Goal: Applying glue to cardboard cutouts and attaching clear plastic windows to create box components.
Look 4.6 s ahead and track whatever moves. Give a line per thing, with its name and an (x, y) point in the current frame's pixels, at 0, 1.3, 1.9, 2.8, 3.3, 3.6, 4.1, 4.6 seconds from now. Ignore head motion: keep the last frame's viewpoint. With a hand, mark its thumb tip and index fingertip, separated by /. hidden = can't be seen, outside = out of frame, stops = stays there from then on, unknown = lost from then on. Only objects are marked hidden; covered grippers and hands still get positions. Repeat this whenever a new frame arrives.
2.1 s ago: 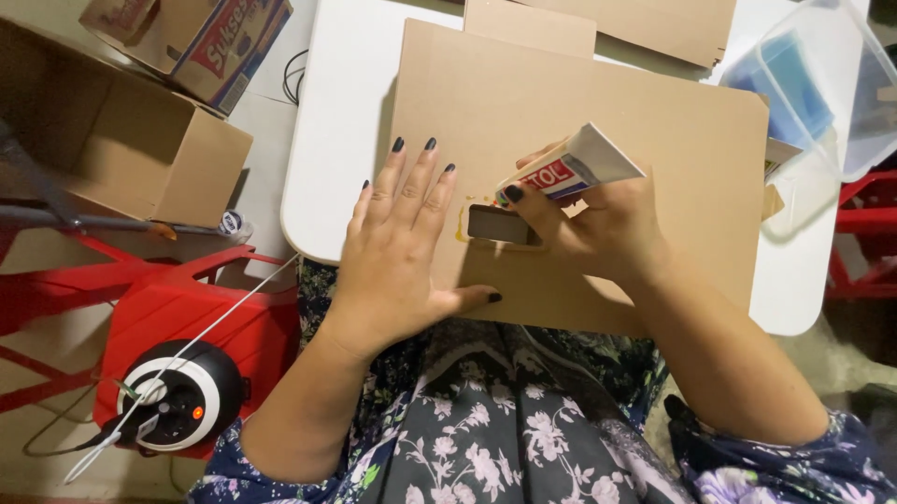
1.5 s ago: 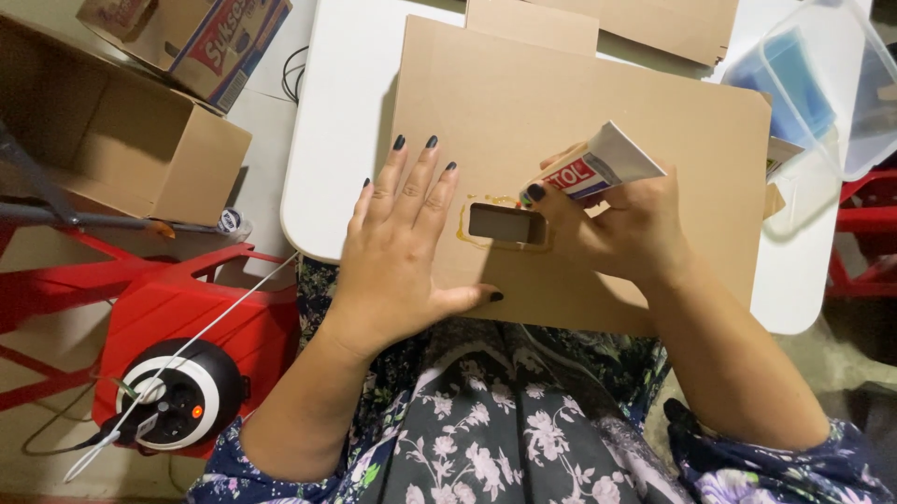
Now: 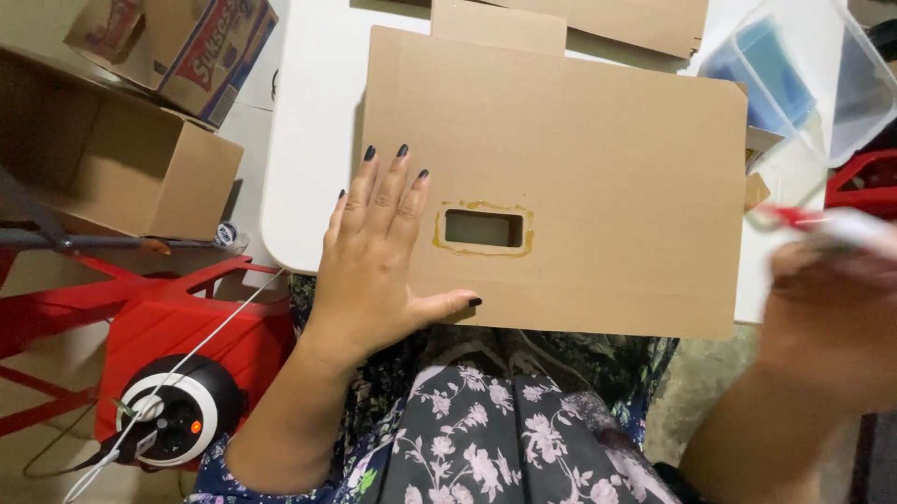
white glue tube with red nozzle: (848, 228) (866, 280) (762, 261) stops
small clear plastic window sheet: hidden hidden hidden hidden (771, 88) (822, 82) (569, 256) (515, 234)
left hand: (473, 299)/(425, 175) (474, 301)/(430, 177) (470, 302)/(432, 180) (466, 302)/(429, 181) (465, 303)/(428, 181) (463, 300)/(430, 183) (510, 268)/(519, 212) (466, 232)/(486, 213)
right hand: outside/(887, 270) (845, 249)/(857, 269) (774, 259)/(759, 246) (805, 98)/(822, 89) (791, 94)/(789, 73) (857, 93)/(856, 67) (614, 260)/(607, 232) (559, 245)/(565, 200)

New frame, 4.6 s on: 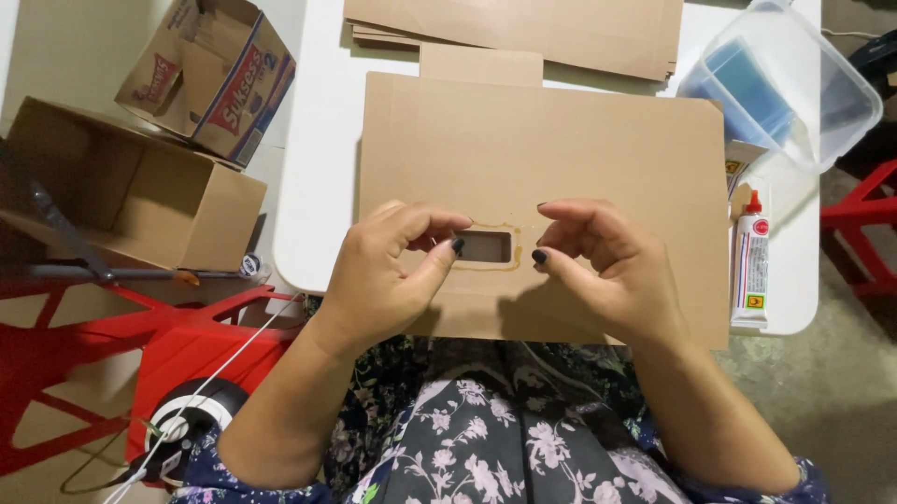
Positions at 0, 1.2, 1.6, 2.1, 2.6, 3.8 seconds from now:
small clear plastic window sheet: (499, 242) (481, 243) stops
left hand: (452, 242)/(469, 223) (439, 242)/(451, 224) (437, 240)/(447, 226) (441, 233)/(442, 219) (399, 216)/(408, 196) (437, 231)/(416, 176)
right hand: (544, 252)/(546, 210) (522, 235)/(518, 224) (514, 234)/(511, 225) (513, 230)/(512, 221) (514, 229)/(513, 219) (527, 220)/(520, 206)

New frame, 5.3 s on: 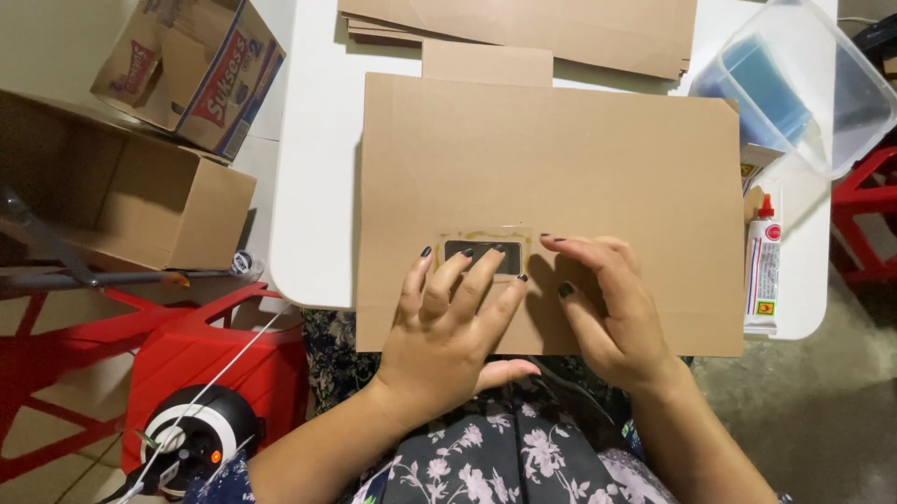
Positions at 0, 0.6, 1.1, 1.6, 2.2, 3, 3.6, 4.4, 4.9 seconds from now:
left hand: (542, 372)/(516, 286) (539, 373)/(519, 286) (518, 350)/(486, 254) (434, 230)/(422, 171) (433, 235)/(417, 171) (430, 238)/(413, 178) (527, 353)/(502, 280) (516, 352)/(516, 277) (527, 383)/(513, 279)
right hand: (573, 290)/(555, 245) (567, 284)/(552, 236) (566, 277)/(563, 235) (478, 324)/(478, 283) (437, 353)/(442, 273) (611, 264)/(621, 223) (606, 265)/(614, 235) (538, 304)/(531, 263) (552, 326)/(553, 267)

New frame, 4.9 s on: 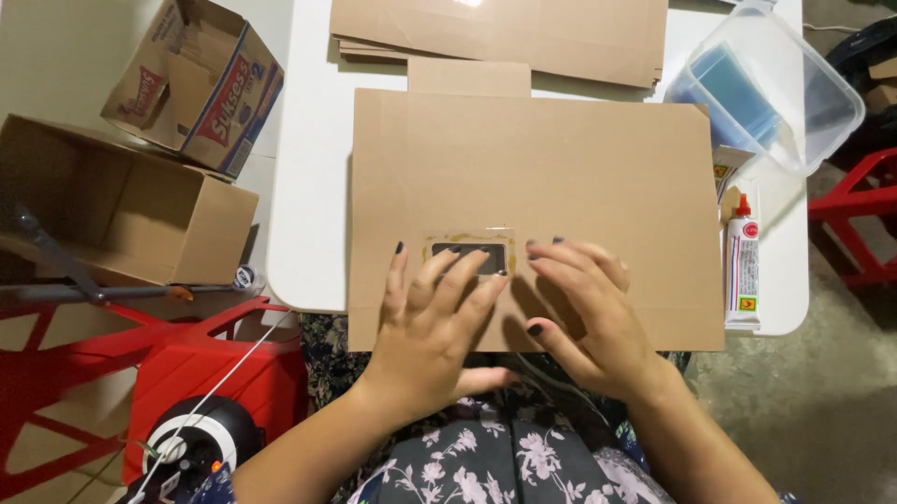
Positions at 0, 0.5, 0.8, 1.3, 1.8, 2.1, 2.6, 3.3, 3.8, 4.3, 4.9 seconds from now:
left hand: (515, 379)/(497, 278) (475, 343)/(436, 232) (477, 347)/(443, 233) (511, 361)/(487, 245) (472, 318)/(435, 210) (425, 258)/(414, 207) (433, 260)/(428, 214) (422, 231)/(396, 163) (427, 229)/(400, 168) (421, 230)/(402, 168) (441, 304)/(445, 274)
right hand: (535, 321)/(534, 265) (519, 302)/(523, 236) (508, 295)/(511, 226) (517, 287)/(526, 221) (519, 283)/(531, 222) (550, 259)/(562, 210) (540, 259)/(548, 218) (458, 297)/(460, 247) (463, 301)/(457, 241) (510, 296)/(511, 240) (535, 293)/(542, 268)

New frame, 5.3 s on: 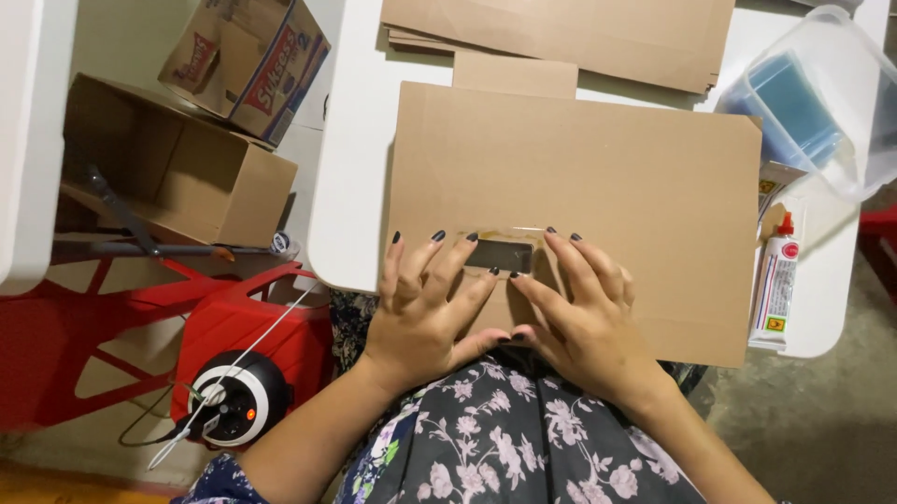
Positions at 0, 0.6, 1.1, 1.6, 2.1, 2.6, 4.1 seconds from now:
left hand: (507, 334)/(491, 277) (477, 327)/(457, 276) (485, 342)/(466, 261) (472, 208)/(467, 136) (468, 220)/(481, 140) (468, 222)/(483, 145) (471, 204)/(479, 140)
right hand: (521, 321)/(523, 281) (515, 326)/(518, 281) (518, 324)/(519, 281) (516, 324)/(519, 282) (471, 323)/(473, 271) (471, 310)/(468, 254) (585, 277)/(601, 246)

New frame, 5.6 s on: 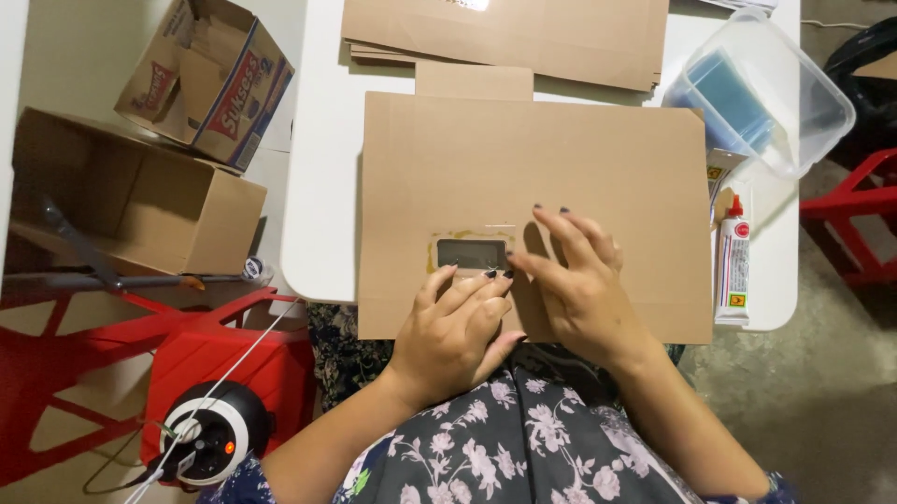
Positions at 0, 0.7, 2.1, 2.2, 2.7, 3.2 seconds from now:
left hand: (522, 333)/(508, 304) (520, 330)/(507, 307) (461, 287)/(469, 263) (468, 287)/(480, 248) (444, 279)/(452, 233) (450, 274)/(456, 228)
right hand: (542, 268)/(514, 261) (538, 282)/(510, 255) (543, 267)/(536, 245) (536, 277)/(530, 240) (520, 281)/(525, 232) (524, 281)/(527, 231)

